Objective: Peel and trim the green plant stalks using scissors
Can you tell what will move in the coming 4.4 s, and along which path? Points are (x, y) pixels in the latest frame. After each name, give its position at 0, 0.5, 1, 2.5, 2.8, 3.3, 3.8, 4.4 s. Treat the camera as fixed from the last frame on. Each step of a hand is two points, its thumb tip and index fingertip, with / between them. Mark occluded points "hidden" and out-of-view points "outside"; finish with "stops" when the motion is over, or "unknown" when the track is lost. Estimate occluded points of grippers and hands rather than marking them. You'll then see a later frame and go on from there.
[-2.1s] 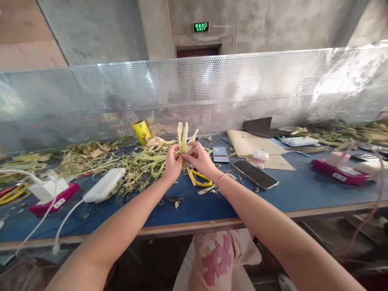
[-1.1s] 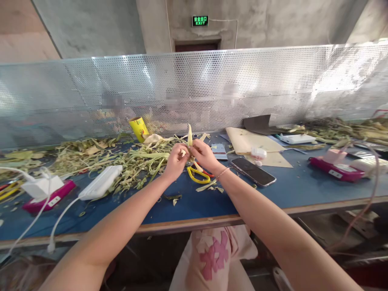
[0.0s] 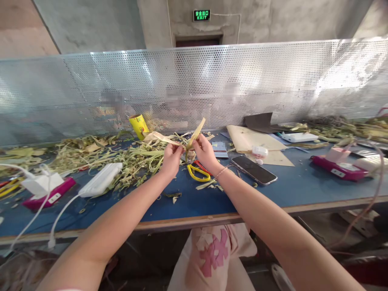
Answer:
left hand: (184, 144)/(180, 146) (188, 150)/(183, 149) (190, 148)/(184, 145) (189, 149)/(187, 147) (190, 151)/(189, 145) (191, 150)/(186, 142) (191, 149)/(186, 141) (191, 154)/(189, 143)
right hand: (193, 141)/(194, 144) (188, 146)/(189, 148) (187, 143)/(191, 146) (183, 155)/(188, 140) (184, 153)/(188, 139) (188, 143)/(190, 142) (191, 142)/(193, 142) (195, 148)/(189, 142)

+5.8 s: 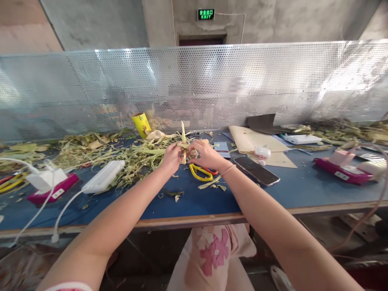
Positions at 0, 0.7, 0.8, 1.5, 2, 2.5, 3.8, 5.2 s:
pale green husk stalk: (185, 147) (190, 147) (191, 147) (188, 147) (192, 151) (190, 149) (190, 147) (193, 149)
left hand: (186, 141)/(184, 145) (190, 146)/(190, 148) (192, 147)/(193, 148) (188, 147)/(186, 146) (191, 154)/(189, 153) (188, 148)/(186, 146) (190, 148)/(189, 147) (192, 147)/(186, 147)
right hand: (188, 160)/(189, 155) (193, 141)/(200, 151) (193, 142)/(200, 151) (201, 142)/(199, 141) (201, 134)/(208, 119) (196, 139)/(191, 141) (193, 144)/(197, 139) (195, 146)/(192, 137)

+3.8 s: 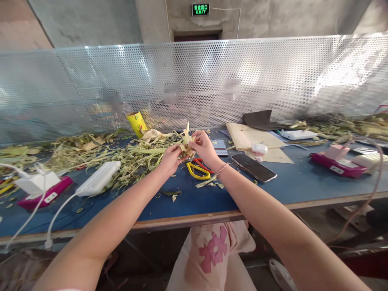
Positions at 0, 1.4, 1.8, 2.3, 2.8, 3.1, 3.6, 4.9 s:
right hand: (189, 143)/(193, 137) (192, 145)/(188, 136) (194, 147)/(187, 145) (187, 142)/(186, 142) (187, 143)/(187, 143) (186, 143)/(191, 144) (191, 138)/(195, 140) (190, 139)/(188, 140)

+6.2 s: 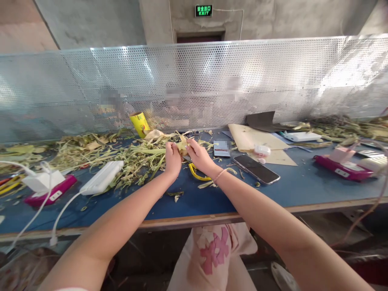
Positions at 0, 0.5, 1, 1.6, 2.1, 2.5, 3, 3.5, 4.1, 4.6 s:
pale green husk stalk: (183, 147) (187, 148) (186, 148) (185, 149) (189, 149) (185, 149) (190, 149) (191, 147) stops
right hand: (188, 147)/(183, 146) (194, 140)/(195, 147) (192, 141)/(192, 142) (190, 144)/(191, 152) (193, 145)/(196, 149) (188, 144)/(190, 149) (194, 137)/(193, 142) (195, 137)/(198, 142) (199, 136)/(202, 140) (198, 138)/(201, 142)

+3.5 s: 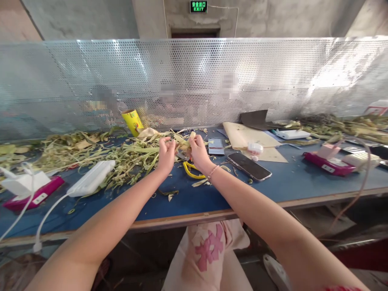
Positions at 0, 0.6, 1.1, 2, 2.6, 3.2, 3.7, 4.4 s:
pale green husk stalk: (186, 145) (190, 143) (188, 144) (181, 146) (184, 149) (184, 150) (177, 148) (177, 149)
left hand: (176, 139)/(172, 140) (187, 145)/(184, 149) (186, 144)/(185, 152) (173, 139)/(173, 145) (183, 145)/(178, 146) (181, 141)/(178, 148) (170, 138)/(168, 146) (171, 137)/(168, 146)
right hand: (190, 136)/(193, 141) (194, 135)/(197, 139) (193, 137)/(196, 141) (184, 144)/(189, 145) (188, 143)/(190, 151) (187, 142)/(191, 146) (183, 151)/(183, 153) (180, 147)/(183, 151)

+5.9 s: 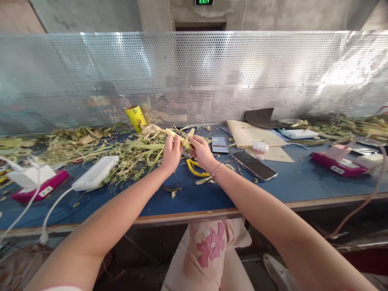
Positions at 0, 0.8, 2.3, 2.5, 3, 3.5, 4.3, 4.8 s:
left hand: (180, 134)/(175, 144) (176, 133)/(175, 142) (179, 134)/(175, 141) (179, 134)/(175, 141) (182, 137)/(179, 142) (175, 132)/(170, 140) (183, 141)/(180, 143) (185, 142)/(182, 145)
right hand: (187, 137)/(194, 144) (194, 130)/(191, 137) (186, 138)/(189, 143) (187, 137)/(190, 142) (192, 134)/(194, 141) (190, 137)/(194, 133) (192, 141)/(192, 145) (189, 142)/(191, 147)

